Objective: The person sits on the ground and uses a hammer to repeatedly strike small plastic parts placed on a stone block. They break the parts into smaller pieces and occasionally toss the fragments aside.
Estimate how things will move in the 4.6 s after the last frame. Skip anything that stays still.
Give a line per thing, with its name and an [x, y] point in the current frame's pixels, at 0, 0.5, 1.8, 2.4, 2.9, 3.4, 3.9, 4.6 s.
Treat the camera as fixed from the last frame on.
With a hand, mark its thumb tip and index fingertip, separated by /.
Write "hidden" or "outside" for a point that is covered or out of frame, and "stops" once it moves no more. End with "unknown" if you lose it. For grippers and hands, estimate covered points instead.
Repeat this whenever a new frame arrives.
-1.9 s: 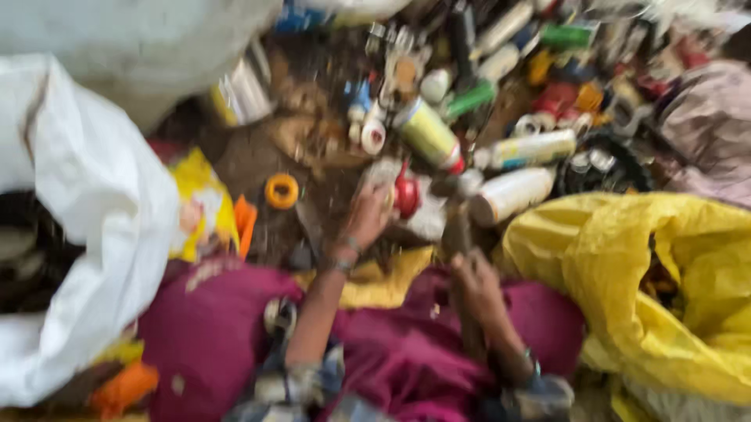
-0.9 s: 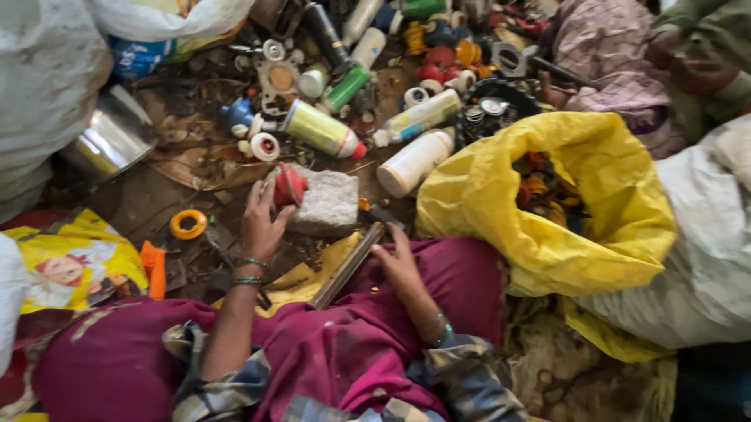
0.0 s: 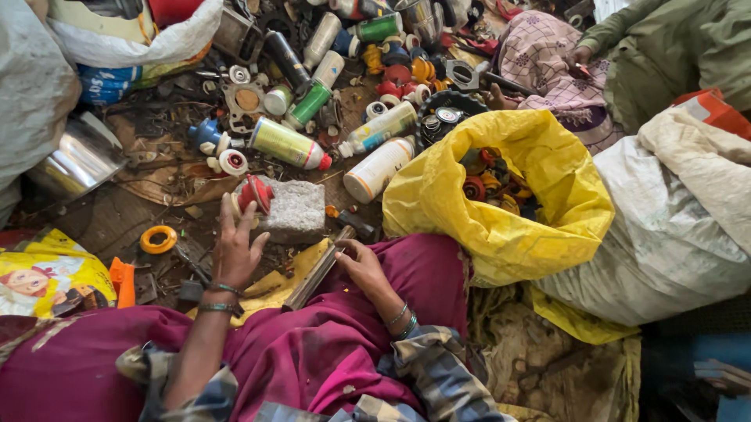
left hand: [268, 236]/[254, 202] [271, 242]/[248, 201] [240, 187]/[232, 178] [280, 219]/[250, 177] [276, 227]/[244, 177] [278, 232]/[240, 179] [281, 218]/[237, 178] [273, 231]/[244, 180]
right hand: [338, 254]/[335, 244] [390, 232]/[437, 228] [296, 229]/[288, 220] [295, 231]/[290, 219] [296, 229]/[291, 217] [298, 228]/[291, 216] [300, 222]/[293, 214] [306, 220]/[300, 214]

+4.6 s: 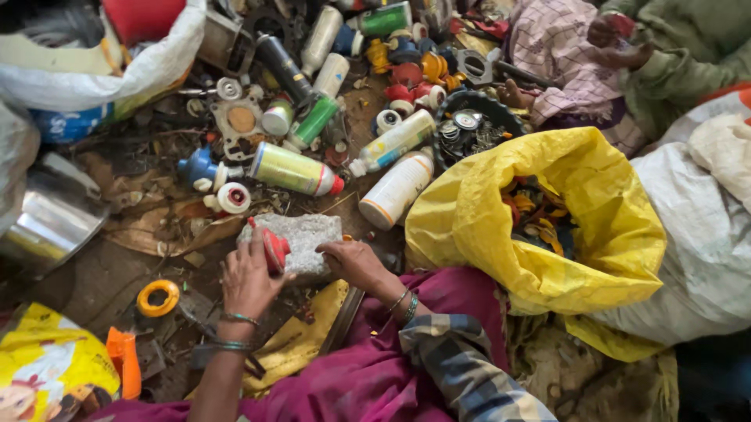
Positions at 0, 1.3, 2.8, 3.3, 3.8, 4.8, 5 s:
red plastic cap part with cream end: [271, 250] [287, 250] [295, 263] [300, 258] [291, 263] [324, 263] [327, 263]
left hand: [295, 275]/[258, 223] [304, 273]/[254, 228] [279, 264]/[274, 252] [285, 266]/[275, 243] [275, 267]/[269, 254] [311, 274]/[306, 244] [319, 275]/[308, 244]
right hand: [329, 257]/[322, 251] [337, 258]/[329, 250] [341, 250]/[338, 242] [341, 251]/[336, 243] [341, 246]/[335, 237] [337, 280]/[321, 233] [334, 278]/[320, 233]

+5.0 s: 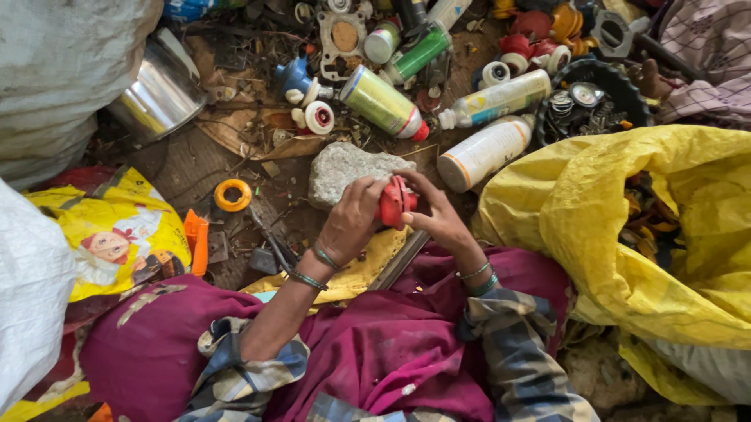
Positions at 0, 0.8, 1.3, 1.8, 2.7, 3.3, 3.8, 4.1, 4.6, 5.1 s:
red plastic cap part with cream end: [395, 203] [368, 187] [345, 185] [325, 187] [331, 177] [335, 182] [333, 184] [331, 187] [306, 148] [335, 177]
left hand: [382, 213]/[383, 178] [376, 213]/[355, 166] [341, 207]/[334, 171] [332, 211]/[307, 173] [349, 197]/[309, 154] [345, 205]/[311, 175] [337, 208]/[311, 181] [339, 211]/[310, 174] [325, 172]/[311, 150] [343, 197]/[311, 164]
right hand: [401, 219]/[396, 172] [410, 183]/[397, 163] [415, 181]/[407, 173] [414, 185]/[409, 180] [430, 198]/[425, 194] [434, 196]/[430, 191] stops

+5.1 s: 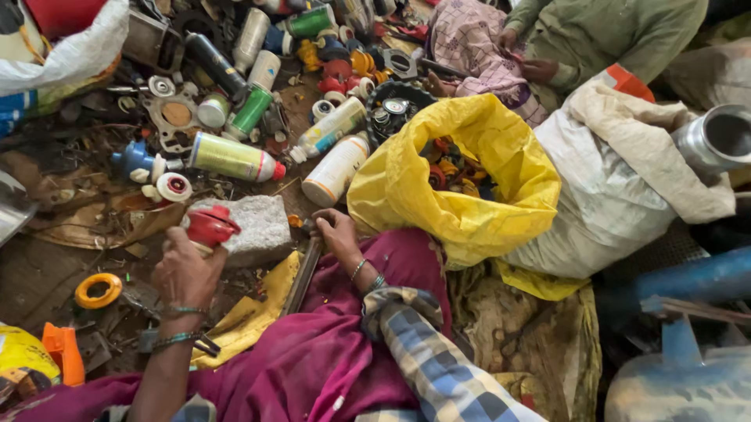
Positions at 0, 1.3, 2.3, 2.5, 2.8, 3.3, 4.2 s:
red plastic cap part with cream end: [210, 226] [202, 218] [189, 212] [220, 243] [235, 241] [270, 244] [271, 253]
left hand: [224, 240]/[182, 223] [220, 241]/[182, 223] [211, 225]/[164, 220] [209, 256]/[188, 236] [249, 258]/[211, 245] [277, 264]/[247, 246] [273, 275]/[260, 247]
right hand: [319, 217]/[315, 215] [322, 218]/[317, 215] [319, 214]/[314, 212] [320, 217]/[317, 213] [312, 218]/[310, 211] [277, 258]/[269, 220] [281, 270]/[267, 226]

